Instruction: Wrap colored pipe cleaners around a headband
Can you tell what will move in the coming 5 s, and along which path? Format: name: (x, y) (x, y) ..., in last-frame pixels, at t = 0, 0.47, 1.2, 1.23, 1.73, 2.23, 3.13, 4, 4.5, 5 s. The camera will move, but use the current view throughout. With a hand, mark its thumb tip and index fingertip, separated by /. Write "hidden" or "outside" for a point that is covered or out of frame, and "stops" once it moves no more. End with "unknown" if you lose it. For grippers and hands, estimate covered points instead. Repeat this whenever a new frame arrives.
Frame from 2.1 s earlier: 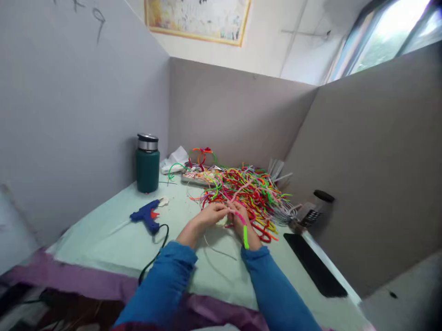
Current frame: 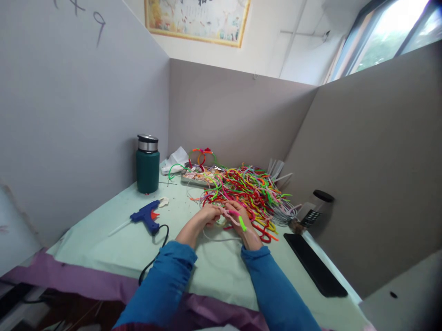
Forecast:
headband wrapped in green and pink: (239, 218) (239, 229) (243, 224) (243, 224) (242, 221) (224, 203) (190, 170) (203, 191) (210, 203) (214, 201)
pale pink pipe cleaner: (231, 219) (231, 226) (230, 195) (231, 193) (229, 195) (230, 208) (204, 189) (216, 197) (222, 200) (233, 191)
left hand: (226, 210)/(224, 216) (228, 221)/(222, 223) (232, 214)/(228, 210) (232, 214)/(228, 210) (230, 208)/(229, 209) unknown
right hand: (226, 204)/(223, 205) (224, 214)/(223, 211) (228, 202)/(226, 205) (228, 202)/(226, 206) (227, 206)/(225, 210) (235, 217)/(233, 209) (227, 209)/(224, 211) (274, 227)/(269, 216) unknown

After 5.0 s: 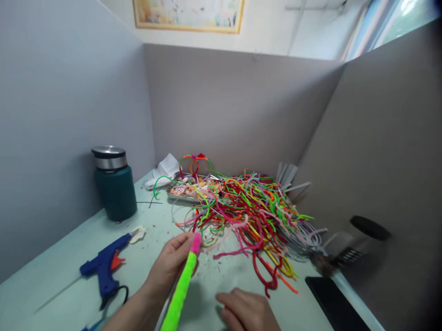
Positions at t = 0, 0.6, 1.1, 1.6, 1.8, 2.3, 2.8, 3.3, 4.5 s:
headband wrapped in green and pink: (193, 253) (206, 209) (207, 213) (216, 235) (221, 236) (217, 231) (220, 239) (223, 242) (226, 245)
pale pink pipe cleaner: (224, 230) (223, 223) (226, 234) (208, 239) (207, 235) (208, 233) (199, 234) (197, 237) (199, 232)
left hand: (198, 237)/(199, 248) (193, 219)/(195, 228) (199, 225)/(194, 235) unknown
right hand: (223, 312)/(215, 305) (206, 228)/(205, 231) (206, 236)/(207, 237) (198, 241)/(196, 236) (201, 238)/(199, 233) (199, 238)/(197, 233) (210, 234)/(206, 233) (208, 237)/(204, 235) (213, 235)/(210, 229)

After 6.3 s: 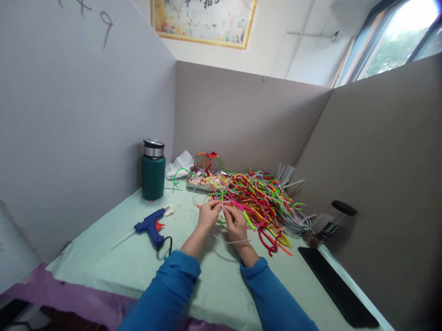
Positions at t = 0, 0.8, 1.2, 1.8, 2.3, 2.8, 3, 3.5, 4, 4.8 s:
pale pink pipe cleaner: (223, 206) (216, 211) (221, 227) (235, 240) (233, 242) stops
blue hot glue gun: (151, 224) (151, 224) (151, 224) (151, 224) (155, 223) (150, 215) (152, 210) (166, 213) stops
right hand: (226, 212)/(222, 207) (222, 215)/(218, 208) (227, 211)/(222, 209) (235, 207)/(229, 212) (232, 209)/(228, 210) (231, 209)/(227, 211) stops

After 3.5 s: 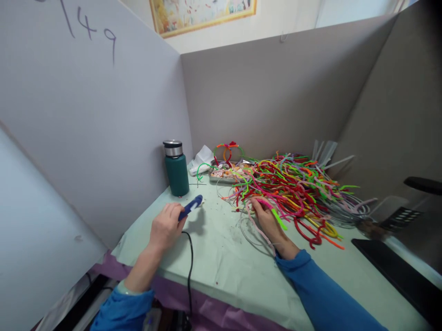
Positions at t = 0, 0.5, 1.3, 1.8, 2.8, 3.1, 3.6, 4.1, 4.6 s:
headband wrapped in green and pink: (271, 208) (270, 207) (270, 208) (270, 208) (221, 186) (215, 186) (255, 193) (292, 204) (281, 205)
pale pink pipe cleaner: (261, 234) (261, 233) (261, 234) (261, 234) (223, 214) (217, 214) (252, 224) (277, 231) (267, 233)
blue hot glue gun: (189, 208) (191, 210) (190, 210) (189, 214) (188, 214) (183, 213) (180, 217) stops
left hand: (184, 214)/(183, 211) (179, 213)/(182, 215) (173, 214)/(176, 208) (170, 217)/(179, 204) (178, 216)/(186, 209) (172, 214)/(180, 207) (202, 204)/(206, 201) (269, 197)/(263, 204) (257, 200)/(255, 200)
right hand: (254, 199)/(251, 202) (253, 199)/(251, 201) (253, 200)/(250, 201) (253, 199)/(250, 201) (206, 193)/(209, 201) (200, 192)/(201, 199) (236, 188)/(232, 197) (270, 194)/(261, 197) (256, 209)/(258, 216)

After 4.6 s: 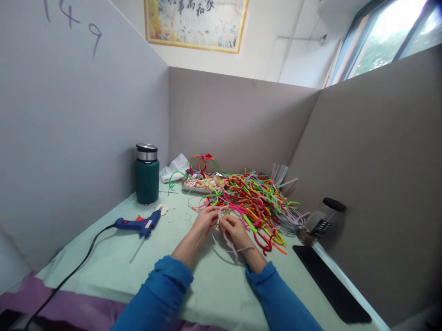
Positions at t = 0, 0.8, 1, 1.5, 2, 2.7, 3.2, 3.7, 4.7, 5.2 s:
headband wrapped in green and pink: (242, 216) (243, 224) (243, 224) (246, 223) (248, 222) (248, 223) (236, 207) (224, 200) (235, 208) (246, 224)
pale pink pipe cleaner: (229, 242) (217, 237) (213, 211) (212, 209) (212, 206) (212, 209) (222, 211) (237, 206) (241, 227) (238, 243)
left hand: (223, 211)/(222, 211) (227, 212)/(224, 215) (227, 212)/(222, 219) (225, 211)/(223, 217) (225, 216)/(230, 213) (228, 214)/(228, 218) (223, 205)/(224, 209) unknown
right hand: (221, 219)/(223, 225) (229, 213)/(228, 219) (228, 213)/(226, 217) (230, 213)/(229, 218) (233, 211)/(231, 220) (232, 213)/(229, 217) (226, 215)/(227, 208) (226, 215)/(223, 212) (225, 216)/(223, 214) (226, 214)/(225, 216)

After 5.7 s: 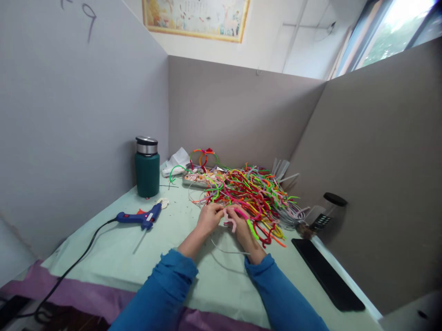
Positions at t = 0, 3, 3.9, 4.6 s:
headband wrapped in green and pink: (247, 218) (246, 214) (225, 197) (225, 195)
pale pink pipe cleaner: (232, 222) (224, 208) (245, 202) (243, 207)

